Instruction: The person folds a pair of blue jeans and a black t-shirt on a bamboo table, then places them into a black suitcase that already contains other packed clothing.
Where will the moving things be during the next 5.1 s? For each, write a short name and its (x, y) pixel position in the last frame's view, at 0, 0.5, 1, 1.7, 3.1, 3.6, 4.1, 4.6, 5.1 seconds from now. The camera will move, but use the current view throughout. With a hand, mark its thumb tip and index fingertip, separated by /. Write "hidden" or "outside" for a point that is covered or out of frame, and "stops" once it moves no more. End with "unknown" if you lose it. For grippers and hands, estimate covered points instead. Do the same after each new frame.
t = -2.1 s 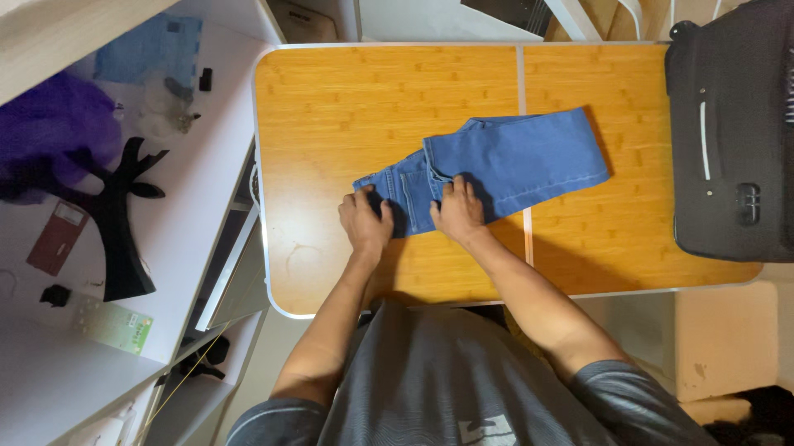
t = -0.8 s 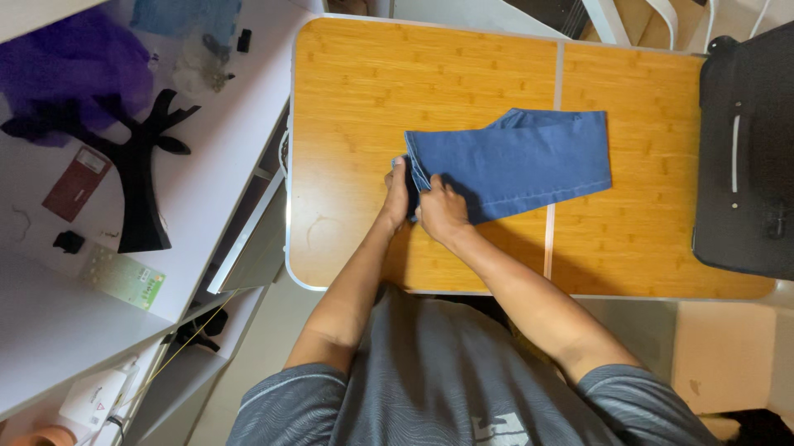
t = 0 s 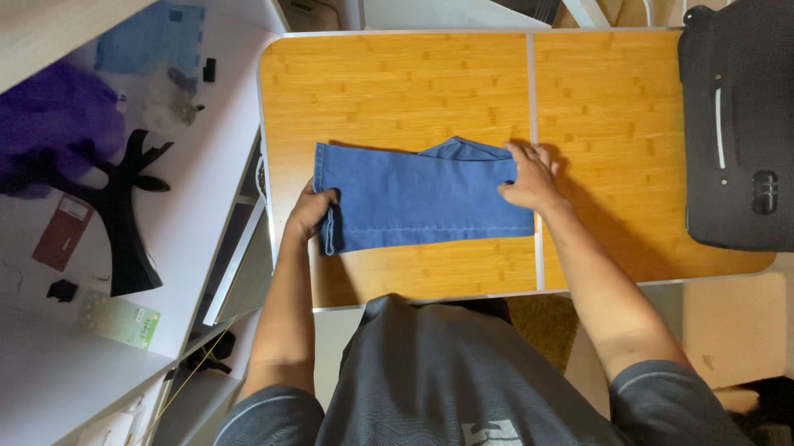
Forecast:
blue jeans: (424, 196) (419, 200) (453, 159) (455, 160) (464, 196) (452, 196) (438, 185) (417, 186) (448, 190)
left hand: (337, 195)/(338, 179) (330, 172)/(332, 167) (350, 143)/(344, 129) (417, 146)/(409, 118) (468, 204)/(467, 173) (487, 167)/(483, 164) (427, 166)/(420, 161) (385, 176)/(365, 178) (395, 178)/(387, 187)
right hand: (500, 189)/(508, 145) (515, 201)/(508, 192) (554, 125)/(567, 101) (479, 160)/(493, 131) (555, 214)/(554, 200) (498, 198)/(507, 184) (438, 199)/(444, 178) (404, 207)/(410, 168) (420, 235)/(418, 197)

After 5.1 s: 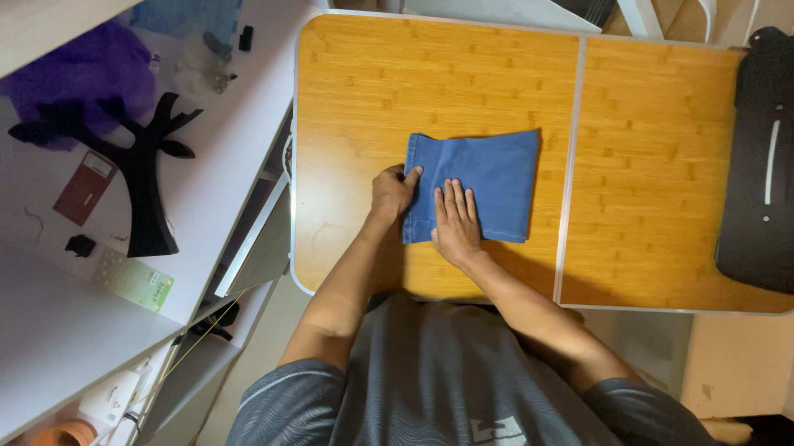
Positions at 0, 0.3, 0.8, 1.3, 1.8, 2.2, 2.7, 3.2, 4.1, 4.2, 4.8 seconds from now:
blue jeans: (471, 187) (469, 187) (470, 184) (463, 180) (473, 184) (496, 230) (659, 307) outside outside outside outside
left hand: (419, 170)/(409, 178) (418, 165)/(412, 171) (418, 160)/(405, 154) (459, 182)/(454, 149) (460, 193)/(412, 157) (480, 222)/(460, 211) (604, 273)/(594, 261) (766, 251)/outside outside outside outside
right hand: (437, 230)/(440, 191) (429, 226)/(431, 193) (426, 234)/(427, 197) (469, 188)/(485, 158) (502, 193)/(524, 180) (527, 243)/(520, 233) (701, 325)/(713, 294) outside outside outside outside

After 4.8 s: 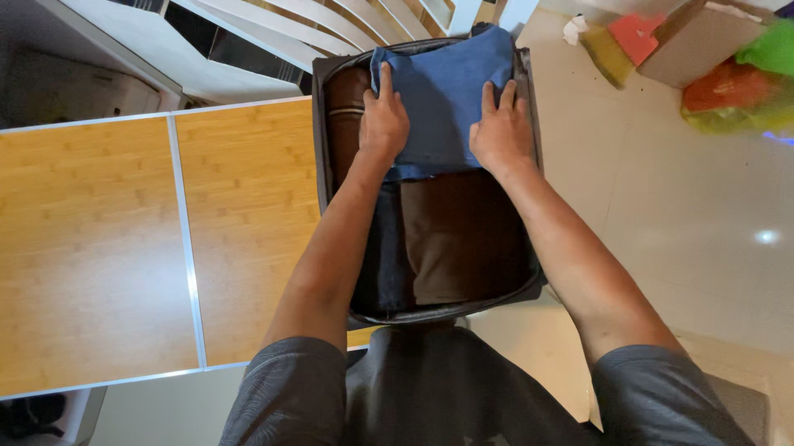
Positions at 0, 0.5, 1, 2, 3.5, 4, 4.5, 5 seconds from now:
blue jeans: (443, 105) (438, 109) (428, 122) stops
left hand: (399, 95)/(382, 62) (436, 105)/(413, 67) (437, 110)/(411, 71) (403, 245)/(393, 213) outside outside outside outside
right hand: (478, 123)/(490, 81) (447, 109)/(459, 69) (451, 107)/(465, 69) (471, 272)/(480, 245) outside outside (582, 444)/outside outside

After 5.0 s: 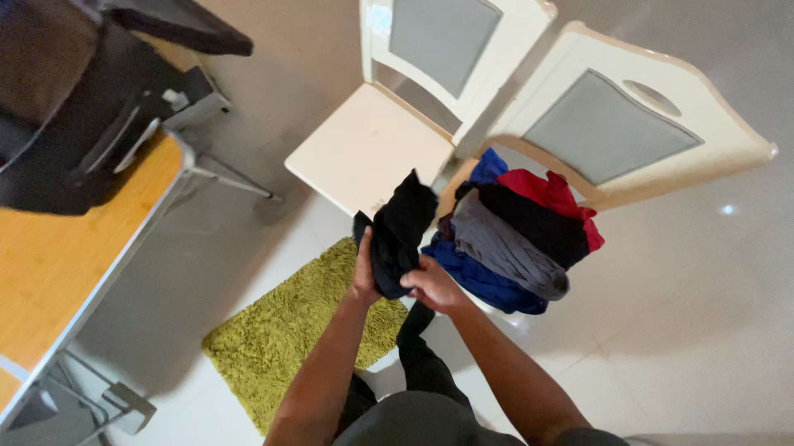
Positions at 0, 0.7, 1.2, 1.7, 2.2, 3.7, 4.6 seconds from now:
black t-shirt with white lettering: (397, 235) outside outside outside (68, 367) outside (33, 377)
left hand: (368, 232)/(400, 233) outside/(278, 418) outside outside outside outside outside/(2, 414)
right hand: (406, 278)/(400, 270) (312, 360)/(298, 365) (207, 438)/(205, 429) (102, 424)/(107, 408) (154, 296)/(171, 285) outside/(7, 330) (80, 268)/(72, 260)

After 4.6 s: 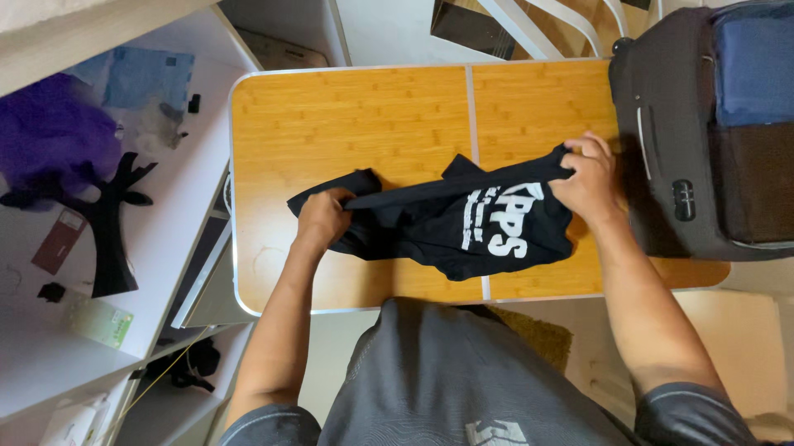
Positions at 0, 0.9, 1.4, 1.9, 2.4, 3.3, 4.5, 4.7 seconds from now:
black t-shirt with white lettering: (440, 221) (463, 201) (440, 213) (447, 227) (453, 183) (474, 201) (460, 208) (469, 221)
left hand: (349, 213)/(354, 202) (407, 214)/(383, 167) (477, 170)/(477, 179) (420, 210)/(424, 205) (445, 201)/(451, 215) (438, 232)/(402, 201) (312, 219)/(306, 195) (338, 258)/(326, 238)
right hand: (553, 179)/(560, 170) (568, 128)/(568, 108) (512, 186)/(516, 152) (526, 218)/(531, 212) (446, 249)/(452, 211) (501, 241)/(497, 229) (629, 182)/(626, 170) (625, 198)/(633, 179)

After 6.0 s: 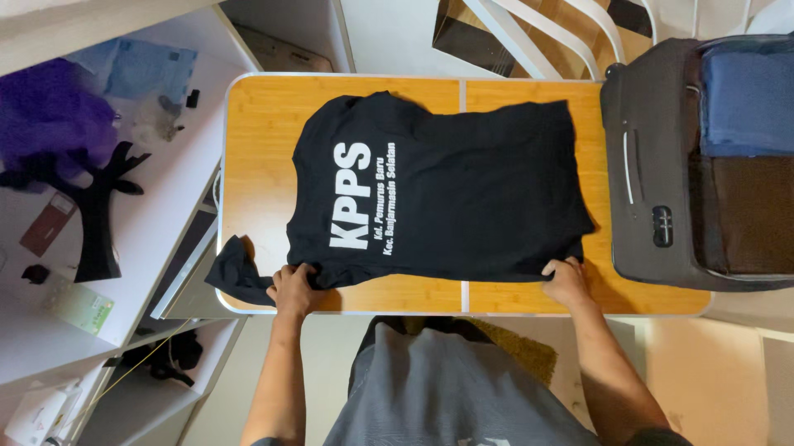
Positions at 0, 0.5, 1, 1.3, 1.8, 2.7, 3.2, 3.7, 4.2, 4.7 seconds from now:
black t-shirt with white lettering: (434, 196) (434, 201) (428, 207) (428, 207) (432, 213) (417, 178) (427, 197) (431, 196) (419, 173) (419, 173)
left hand: (320, 288)/(313, 267) (316, 256)/(284, 235) (304, 227)/(282, 209) (348, 174)/(334, 159) (366, 181)/(343, 164) (366, 181)/(343, 162) (356, 170)/(341, 161) (338, 110)/(331, 111) (365, 99)/(356, 90) (362, 156)/(336, 135)
right hand: (547, 281)/(547, 272) (549, 274)/(575, 259) (553, 266)/(581, 245) (476, 168)/(479, 162) (393, 109)/(396, 104) (447, 5)/(451, 4) (463, 122)/(464, 108) (545, 133)/(562, 122) (535, 106)/(556, 94) (517, 183)/(542, 165)

